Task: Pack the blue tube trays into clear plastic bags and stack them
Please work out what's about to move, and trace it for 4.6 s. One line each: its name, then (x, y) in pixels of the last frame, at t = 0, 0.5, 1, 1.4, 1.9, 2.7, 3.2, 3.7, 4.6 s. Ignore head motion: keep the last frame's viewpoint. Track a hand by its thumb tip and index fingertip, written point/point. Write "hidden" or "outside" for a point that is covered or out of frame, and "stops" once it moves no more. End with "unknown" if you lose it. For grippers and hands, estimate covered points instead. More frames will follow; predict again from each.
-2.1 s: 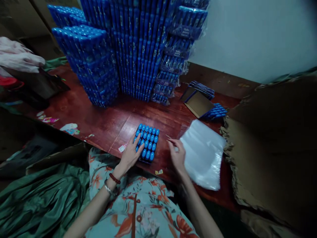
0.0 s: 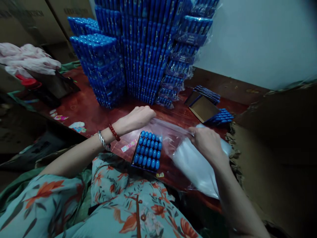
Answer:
display tray of blue tubes: (148, 151) (148, 151) (140, 165) (141, 164) (142, 165) (144, 166) (142, 161) (142, 161) (137, 142)
clear plastic bag: (166, 145) (152, 118) (141, 131) (141, 128) (143, 129) (143, 131) (147, 129) (142, 155) (145, 143)
left hand: (150, 117)/(150, 121) (138, 124)/(139, 127) (128, 143)/(132, 146) (131, 141)/(132, 144) (131, 145)/(132, 145) (132, 151)/(133, 150) (135, 139)/(133, 143) (124, 179)/(125, 185) (121, 138)/(124, 142)
right hand: (187, 132)/(190, 134) (167, 128)/(164, 130) (156, 142)/(154, 146) (158, 140)/(157, 142) (157, 144)/(156, 145) (158, 151)/(158, 148) (158, 140)/(159, 145) (165, 187)/(160, 184) (172, 139)/(165, 136)

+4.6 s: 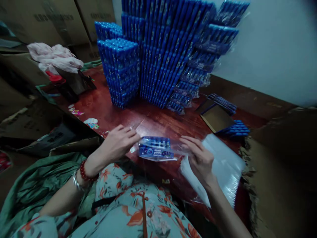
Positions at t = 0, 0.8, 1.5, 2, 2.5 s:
display tray of blue tubes: (156, 148) (153, 140) (150, 139) (151, 137) (151, 133)
clear plastic bag: (158, 148) (155, 129) (153, 130) (154, 129) (154, 132)
left hand: (135, 140)/(137, 143) (145, 107)/(148, 106) (140, 107)/(145, 110) (142, 119)/(147, 123) (150, 156)/(156, 155)
right hand: (186, 147)/(179, 143) (185, 111)/(188, 106) unknown

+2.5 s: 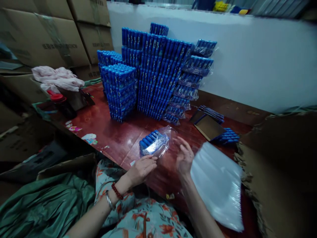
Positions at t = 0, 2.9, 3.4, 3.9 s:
display tray of blue tubes: (153, 145) hidden (208, 47) (208, 47)
clear plastic bag: (156, 144) hidden (210, 48) (210, 48)

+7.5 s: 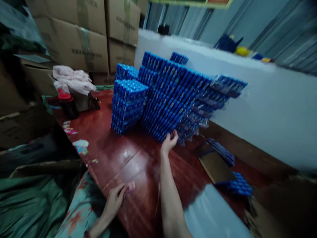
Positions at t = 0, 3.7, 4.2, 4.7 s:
block of blue tubes: (131, 89) hidden (137, 191) (128, 179)
shallow blue cardboard display box: (215, 166) (208, 175) (191, 176) (156, 198)
small pink and white label: (131, 187) (120, 191) stops
right hand: (170, 135)/(173, 130) (218, 164)/(218, 162) (186, 185)/(181, 169) (168, 194)/(171, 173)

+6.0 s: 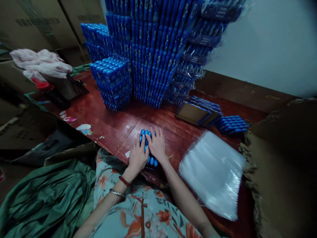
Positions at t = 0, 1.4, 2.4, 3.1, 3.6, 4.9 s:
block of blue tubes: (149, 147) (148, 155) stops
clear plastic bag: (213, 173) (195, 160) (156, 107) (155, 126) (151, 133) (154, 136)
right hand: (147, 135)/(149, 128) (187, 154)/(182, 147) (171, 114)/(169, 112) (162, 137)/(159, 141) unknown

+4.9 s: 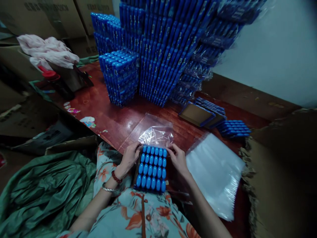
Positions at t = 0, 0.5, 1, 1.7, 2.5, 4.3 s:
block of blue tubes: (152, 169) (152, 169) (151, 166) (151, 132) (145, 130) (143, 129)
shallow blue cardboard display box: (151, 182) (151, 180) (150, 178) (149, 146) (144, 146) (143, 144)
clear plastic bag: (157, 133) (154, 160) (152, 167) (154, 131) (148, 129) (147, 131)
left hand: (141, 146)/(144, 148) (131, 181)/(138, 180) unknown
right hand: (168, 149)/(166, 150) (173, 188)/(165, 188) (170, 189)/(166, 191) (181, 113)/(186, 117) (176, 103)/(180, 96) unknown

